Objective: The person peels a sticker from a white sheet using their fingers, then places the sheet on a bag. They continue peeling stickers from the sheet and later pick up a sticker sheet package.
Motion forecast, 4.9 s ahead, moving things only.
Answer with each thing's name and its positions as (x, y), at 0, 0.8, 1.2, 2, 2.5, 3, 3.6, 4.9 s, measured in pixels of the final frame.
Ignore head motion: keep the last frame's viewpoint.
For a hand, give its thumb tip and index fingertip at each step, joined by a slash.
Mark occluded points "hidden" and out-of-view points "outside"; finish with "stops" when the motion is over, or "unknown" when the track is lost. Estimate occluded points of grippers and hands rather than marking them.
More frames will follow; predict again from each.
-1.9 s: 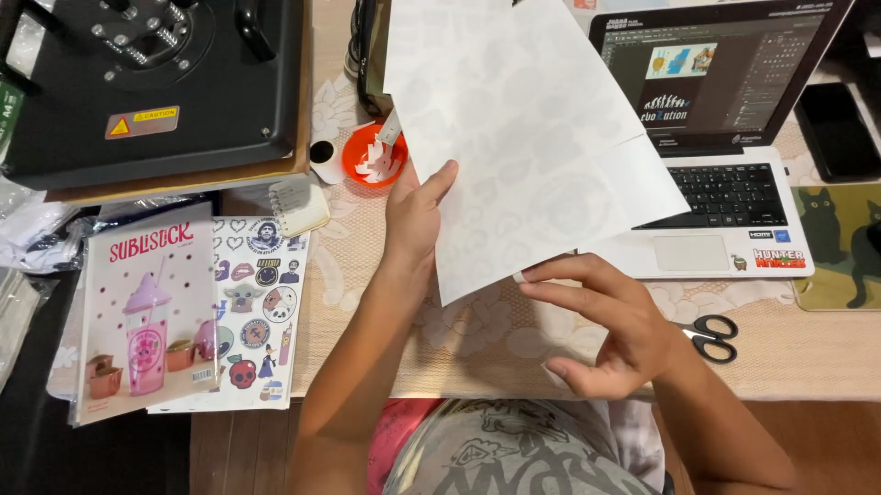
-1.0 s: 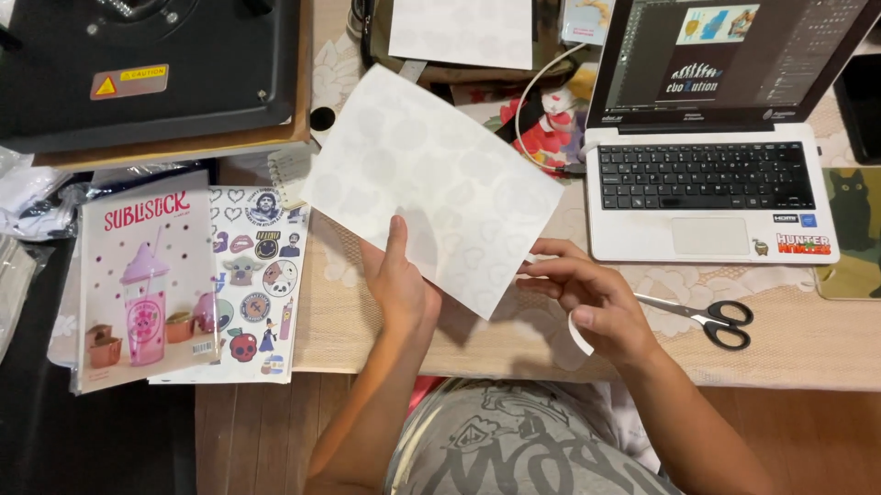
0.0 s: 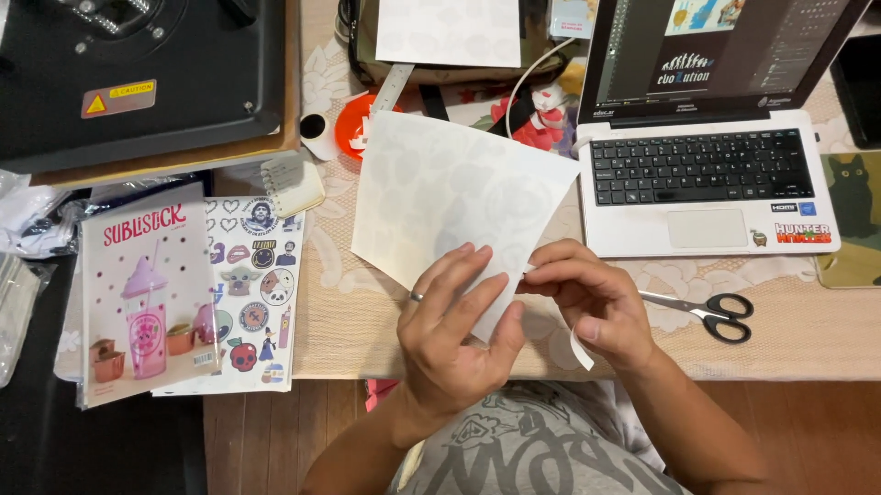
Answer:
white sheet with faint sticker prints: (454, 213) (456, 212) (455, 211) (463, 214) (465, 212) (498, 192) (510, 201) (471, 256)
small white tape strip: (580, 351) (569, 359) (571, 361) (592, 355) (600, 343) (647, 272) (682, 236) (592, 283)
left hand: (515, 301)/(506, 279) (510, 297)/(497, 267) (515, 296)/(499, 269) (500, 294)/(525, 263) (499, 294)/(531, 262) (431, 228)/(399, 191) (404, 230)/(393, 200) (387, 261)/(366, 241)
right hand: (576, 325)/(531, 278) (569, 337)/(525, 290) (571, 336)/(527, 291) (598, 342)/(546, 276) (601, 326)/(559, 265) (646, 257)/(620, 222) (685, 223)/(665, 233) (590, 271)/(579, 268)

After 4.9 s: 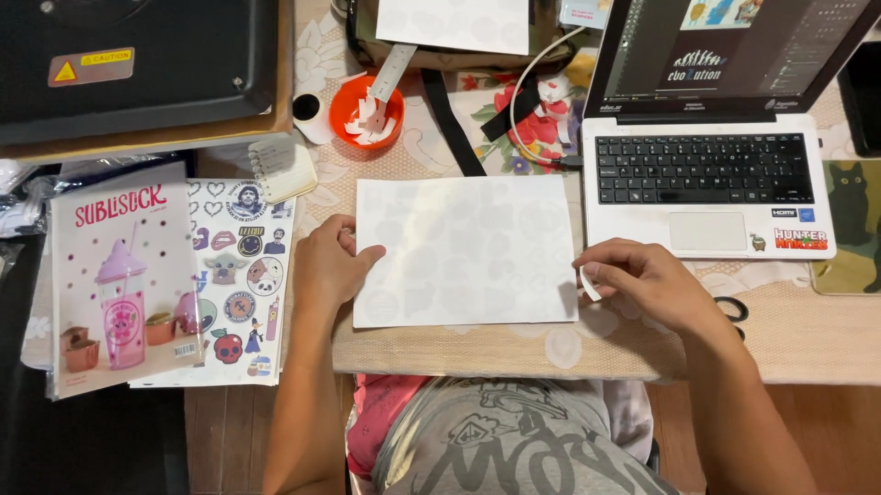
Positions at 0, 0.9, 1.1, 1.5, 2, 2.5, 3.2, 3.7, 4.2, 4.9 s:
white sheet with faint sticker prints: (465, 250) (442, 247) (442, 248) (442, 248) (442, 248) (450, 257) (450, 257) (443, 250) (419, 119) (450, 218)
small white tape strip: (588, 283) (574, 262) (575, 265) (558, 305) (559, 301) (563, 270) (572, 261) (580, 257) (579, 238) (534, 251)
left hand: (379, 253)/(357, 231) (521, 289)/(541, 257) (521, 287)/(544, 259) (521, 291)/(536, 253) (519, 293)/(526, 247) (412, 241)/(405, 175) (438, 242)/(422, 186) (430, 196)/(436, 191) (318, 139)/(322, 133) (406, 266)/(377, 234)
right hand: (587, 271)/(575, 267) (572, 249)/(579, 276) (570, 247)/(582, 272) (553, 296)/(571, 312) (561, 283)/(563, 294) (571, 253)/(554, 269) (583, 241)/(557, 251) (595, 237)/(565, 241) (588, 217)/(537, 216) (542, 246)/(521, 256)

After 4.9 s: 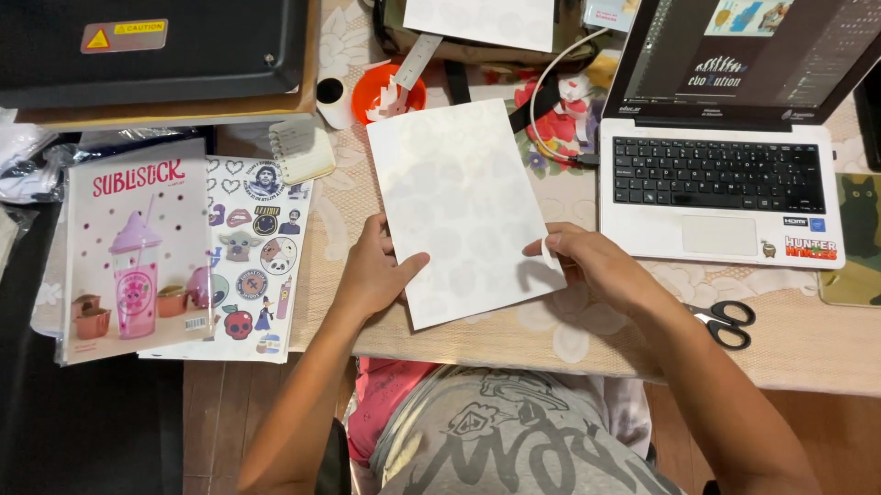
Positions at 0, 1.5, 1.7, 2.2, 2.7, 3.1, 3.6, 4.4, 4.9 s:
white sheet with faint sticker prints: (463, 212) (382, 107) (400, 116) (441, 132) (449, 138) (457, 138) (483, 152) (498, 159) (502, 164)
small white tape strip: (545, 247) (597, 201) (584, 205) (527, 248) (527, 265) hidden hidden hidden hidden
left hand: (418, 256)/(390, 223) (381, 164)/(360, 155) (391, 168)/(366, 157) (413, 172)/(391, 161) (414, 170)/(395, 157) (418, 167)/(401, 155) (433, 176)/(419, 161) (440, 177)/(430, 158) (450, 181)/(438, 160)
right hand: (555, 242)/(531, 252) (614, 197)/(607, 182) (596, 210)/(590, 200) (542, 259)/(530, 263) (543, 280)/(530, 282) (545, 288)/(532, 283) (544, 300)/(550, 293) (558, 290)/(559, 301) (575, 292)/(570, 301)

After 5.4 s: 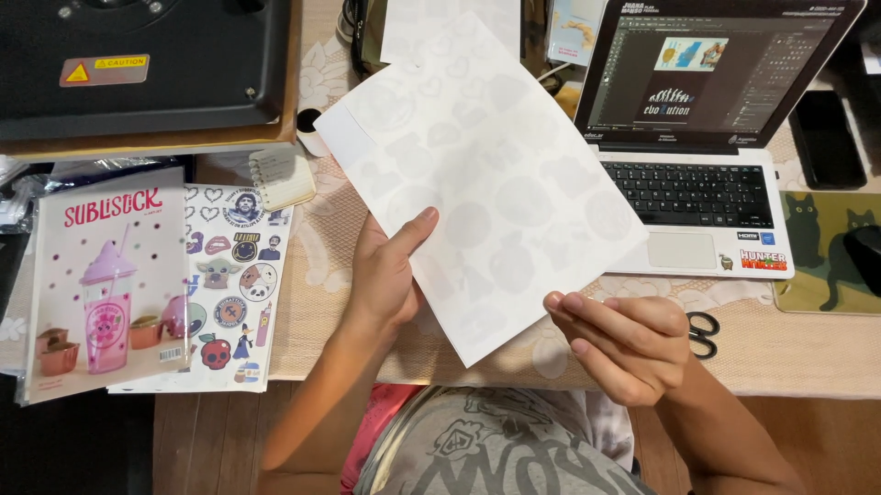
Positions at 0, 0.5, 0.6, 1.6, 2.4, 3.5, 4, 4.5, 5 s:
white sheet with faint sticker prints: (479, 187) (460, 169) (461, 168) (416, 174) (450, 196) (481, 268) stops
left hand: (432, 212)/(422, 180) (421, 201)/(402, 188) (422, 201)/(403, 188) (385, 233)/(377, 206) (399, 217)/(370, 173) (361, 133)/(369, 137) (365, 141)/(371, 139) (359, 139)/(365, 142) (325, 116)/(340, 123)
right hand: (562, 306)/(583, 344) (545, 295)/(559, 322) (545, 295)/(557, 322) (496, 327)/(486, 356) (525, 254)/(534, 221) (526, 327)/(519, 311) unknown

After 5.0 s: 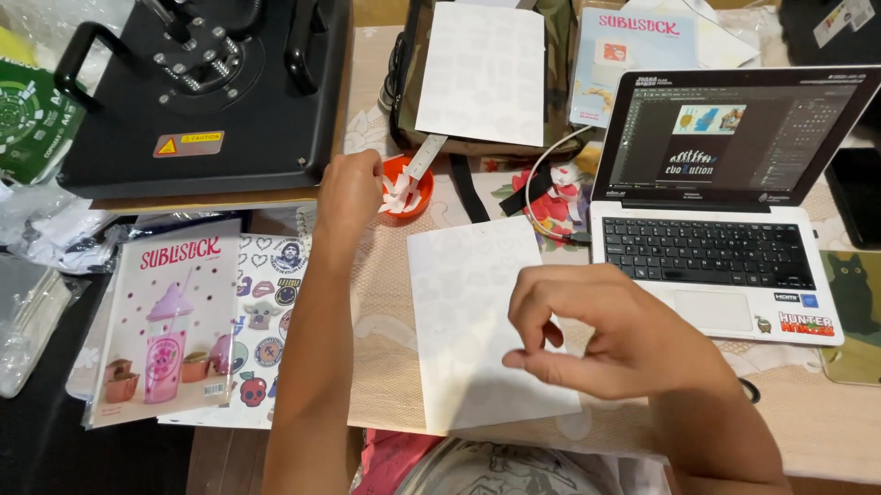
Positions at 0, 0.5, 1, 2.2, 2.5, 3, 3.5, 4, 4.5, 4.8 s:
small white tape strip: hidden hidden (530, 266) (531, 260) (532, 262) (535, 258) (598, 205) (665, 161) (640, 180) (632, 190)
left hand: (364, 176)/(376, 182) (435, 191)/(436, 193) (509, 234)/(508, 233) (525, 262)/(523, 269) (526, 260)/(527, 268) (522, 254)/(523, 261) (523, 237)/(531, 241) (562, 184)/(572, 185) (489, 268)/(465, 241) (491, 271)/(471, 231)
right hand: (504, 358)/(536, 356) (550, 301)/(561, 289) (527, 284)/(534, 258) (537, 260)/(536, 239) (542, 262)/(533, 239) (546, 265)/(527, 233) (627, 196)/(619, 185) (693, 144)/(691, 148) (659, 164)/(667, 157) (648, 175)/(656, 166)

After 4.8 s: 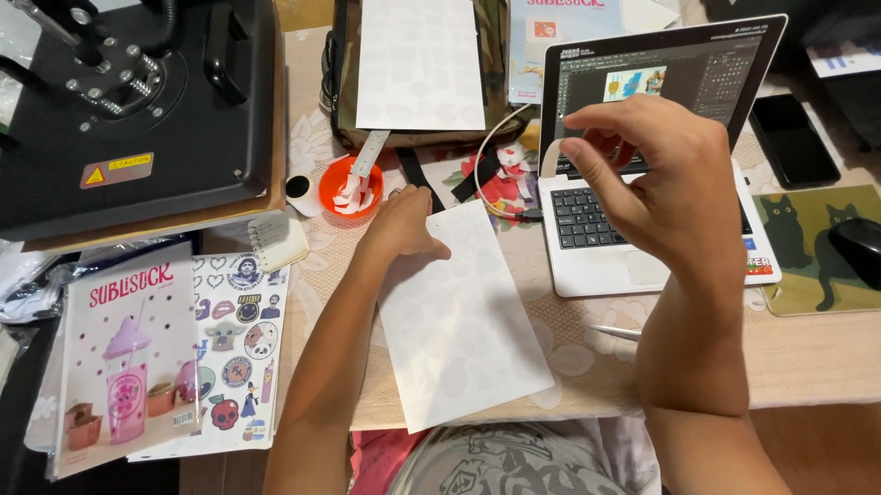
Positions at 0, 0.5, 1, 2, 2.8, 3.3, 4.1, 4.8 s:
white sheet with faint sticker prints: (457, 313) (461, 312) (458, 285) (372, 174) (305, 121) (282, 78) (433, 108) (398, 45)
small white tape strip: (551, 157) (549, 164) (547, 163) (521, 186) (639, 149) (620, 152) (749, 141) (783, 66)
left hand: (450, 258)/(425, 221) (445, 220)/(434, 230) (427, 197)/(416, 215) (312, 146)/(308, 159) (219, 116)/(223, 130) (248, 126)/(223, 119) (374, 172)/(376, 141) (350, 148)/(352, 128)
right hand: (562, 140)/(569, 131) (560, 147)/(570, 137) (557, 146)/(562, 135) (532, 168)/(515, 161) (648, 135)/(600, 89) (630, 147)/(578, 99) (735, 120)/(645, 88) (809, 50)/(729, 14)

